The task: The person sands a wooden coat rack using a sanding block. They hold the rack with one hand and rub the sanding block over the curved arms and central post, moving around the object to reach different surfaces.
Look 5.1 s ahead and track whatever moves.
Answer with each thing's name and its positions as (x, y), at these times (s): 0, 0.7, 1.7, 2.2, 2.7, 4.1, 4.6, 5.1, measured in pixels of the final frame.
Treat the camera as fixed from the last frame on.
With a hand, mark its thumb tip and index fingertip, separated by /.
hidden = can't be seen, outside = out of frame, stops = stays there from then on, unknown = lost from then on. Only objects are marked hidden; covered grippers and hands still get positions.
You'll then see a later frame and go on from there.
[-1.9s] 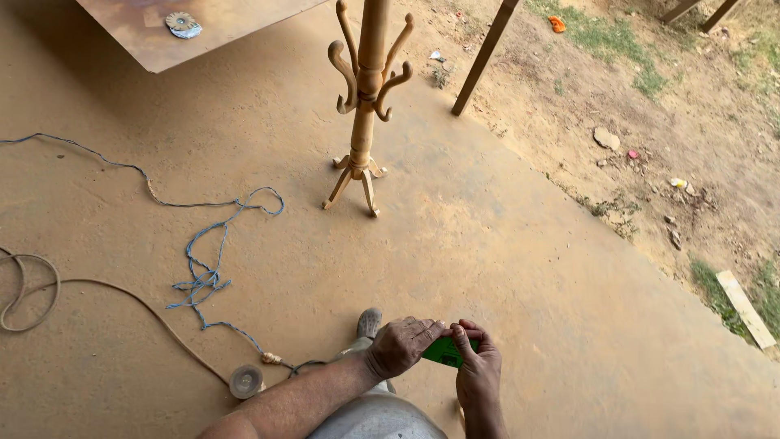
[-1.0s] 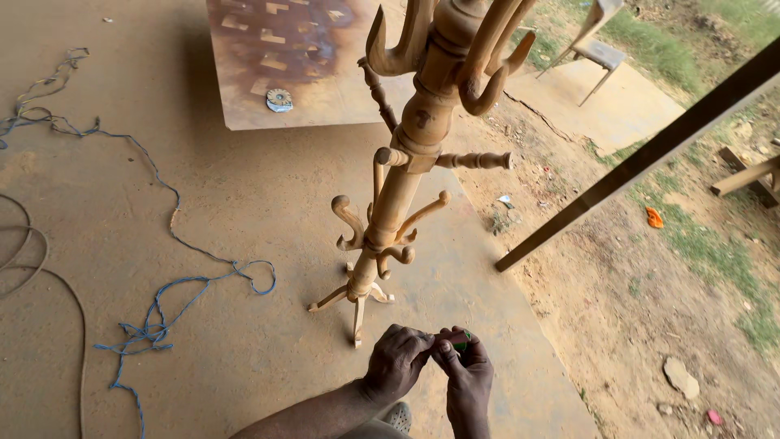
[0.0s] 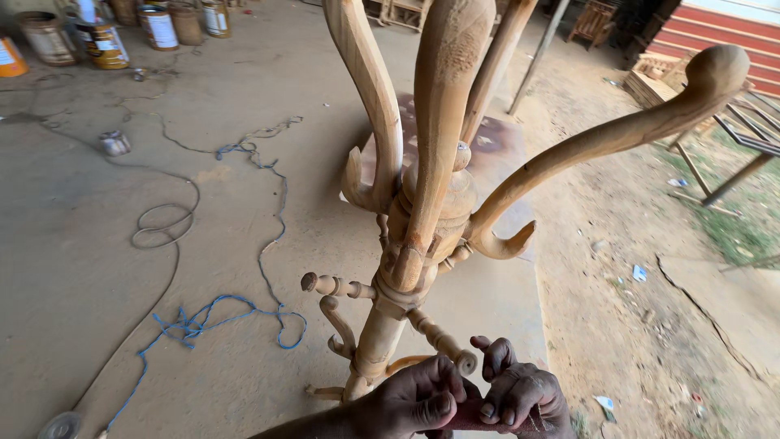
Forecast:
folded red sandpaper with green backing: (473, 416) (473, 321) (361, 113) (389, 121) (386, 107) (416, 133) (375, 126) (362, 123)
left hand: (450, 399)/(462, 399) (507, 347)/(484, 305) (357, 186)/(355, 117) (390, 177)/(378, 142) (378, 156)/(377, 109) (423, 155)/(424, 96) (366, 191)/(354, 151) (360, 167)/(359, 110)
right hand: (509, 423)/(518, 422) (496, 293)/(484, 283) (370, 211)/(360, 125) (400, 207)/(407, 112) (392, 201)/(411, 95) (384, 203)/(411, 110) (357, 220)/(402, 124) (373, 213)/(396, 105)

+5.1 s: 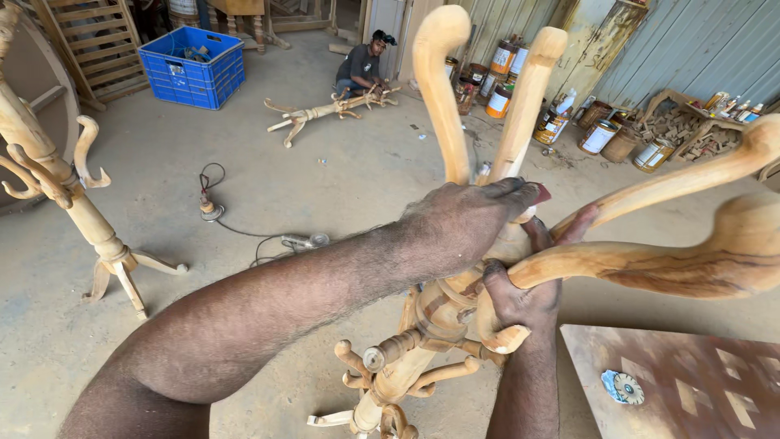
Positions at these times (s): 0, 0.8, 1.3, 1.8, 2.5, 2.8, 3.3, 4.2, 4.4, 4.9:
folded red sandpaper with green backing: (536, 194) (559, 179) (562, 187) (550, 163) (560, 216) (541, 207) (570, 198) (474, 204) (425, 279) (534, 383)
left hand: (503, 216)/(545, 185) (540, 244)/(547, 187) (528, 237)/(544, 193) (487, 212)/(518, 181) (544, 243)/(587, 197) (515, 237)/(559, 193) (523, 240)/(551, 211) (415, 262)/(457, 228) (393, 304)/(447, 251) (488, 385)/(524, 351)
right hand: (494, 271)/(594, 217) (493, 255)/(605, 211) (492, 259)/(604, 211) (515, 267)/(613, 206) (493, 250)/(556, 205) (487, 255)/(587, 202) (502, 259)/(548, 203) (497, 259)/(605, 205) (547, 285)/(596, 198) (563, 410)/(530, 320)

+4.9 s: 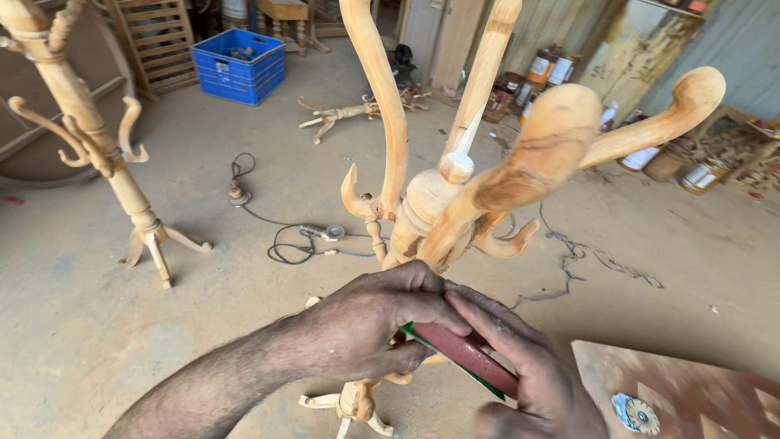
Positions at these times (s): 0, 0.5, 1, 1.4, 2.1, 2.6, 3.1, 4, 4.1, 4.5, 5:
folded red sandpaper with green backing: (461, 355) (478, 197) (459, 162) (462, 183) (445, 151) (438, 147) (431, 144) (424, 148) (423, 149) (420, 150) (476, 205)
left hand: (418, 354)/(458, 323) (403, 161)/(356, 118) (418, 150)/(400, 162) (417, 155)/(408, 166) (403, 162)/(394, 173) (405, 163)/(398, 171) (400, 163)/(393, 169) (400, 170)/(395, 175) (410, 184)/(390, 175) (396, 166)/(390, 171) (407, 176)/(393, 168)
right hand: (478, 380)/(469, 293) (474, 233)/(497, 169) (477, 213)/(458, 146) (486, 219)/(465, 161) (446, 211)/(453, 152) (454, 217)/(451, 183) (428, 224)/(428, 177) (457, 231)/(452, 197) (455, 225)/(442, 186) (459, 239)/(443, 206) (493, 258)/(488, 195)

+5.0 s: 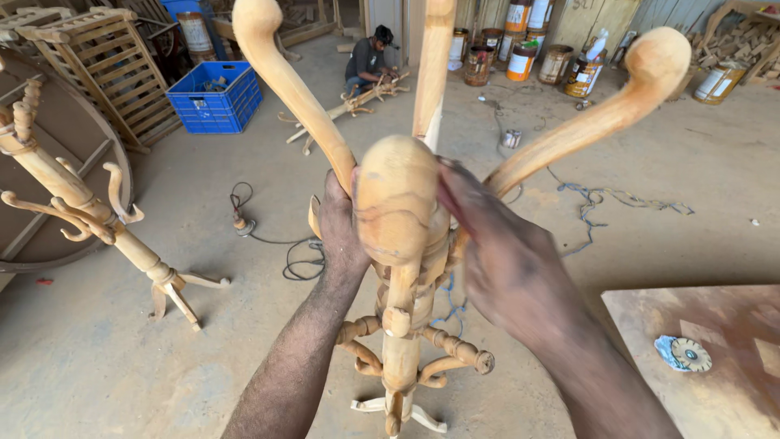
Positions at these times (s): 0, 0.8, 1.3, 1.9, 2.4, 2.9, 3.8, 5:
folded red sandpaper with green backing: (448, 199) (382, 147) (389, 155) (366, 137) (414, 141) hidden hidden (403, 128)
left hand: (374, 182)/(360, 175) (370, 190)/(366, 182) (372, 191)/(370, 181) (371, 182)/(368, 170) (383, 188)/(365, 176) (386, 177)/(377, 171) (391, 175)/(387, 173) (407, 177)/(396, 169)
right hand: (481, 251)/(457, 186) (412, 219)/(400, 136) (427, 215)/(396, 155) (386, 220)/(382, 162) (428, 219)/(420, 186) (392, 198)/(386, 162) (455, 226)/(435, 183) (430, 211)/(409, 132)

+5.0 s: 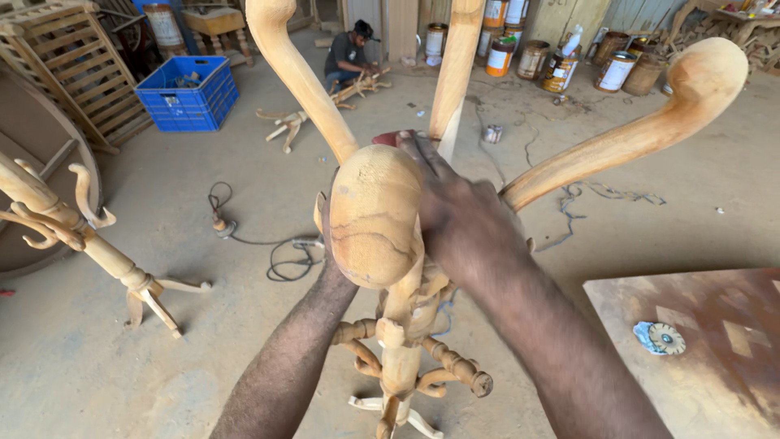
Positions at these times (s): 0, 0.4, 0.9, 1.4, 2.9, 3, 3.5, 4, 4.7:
folded red sandpaper with green backing: (390, 139) (414, 152) (456, 254) hidden hidden hidden (401, 161) (431, 182) (473, 184)
left hand: (393, 183)/(382, 175) (389, 180)/(387, 176) (380, 175)/(379, 179) (390, 182)/(385, 184) (382, 174)/(401, 186) (380, 171)/(400, 184) (379, 171)/(401, 181) (389, 169)/(405, 181) (397, 169)/(410, 180)
right hand: (417, 221)/(396, 143) (450, 225)/(424, 176) (506, 298)/(478, 240) (459, 228)/(446, 215) (517, 254)/(484, 214) (464, 230)/(455, 205) (413, 208)/(403, 155) (489, 247)/(453, 195) (535, 264)/(525, 244)

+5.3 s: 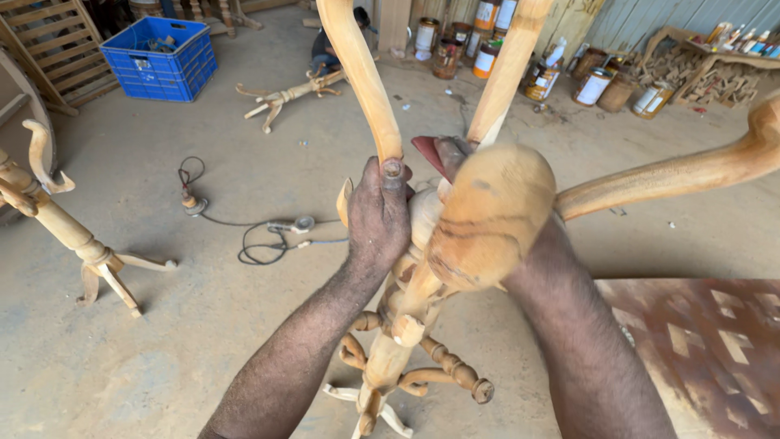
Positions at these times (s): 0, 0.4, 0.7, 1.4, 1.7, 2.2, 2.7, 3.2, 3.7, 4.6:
folded red sandpaper with green backing: (429, 152) (418, 158) (425, 157) (539, 303) (473, 376) (296, 282) (411, 173) (431, 186) (476, 185) (456, 180)
left hand: (391, 164)/(400, 178) (389, 167)/(400, 179) (387, 166)/(398, 178) (356, 193)/(346, 158) outside/(383, 369) (269, 290)/(284, 261) (425, 172)/(413, 166) (489, 179)/(450, 167) (481, 180)/(449, 164) (475, 173)/(432, 172)
right hand: (444, 237)/(440, 178) (438, 221)/(438, 202) (432, 224)/(425, 151) (531, 334)/(543, 283) (497, 376)/(500, 349) (411, 341)/(458, 261) (350, 302)/(428, 246) (358, 311)/(421, 256) (368, 314)/(428, 258) (353, 315)/(417, 258)

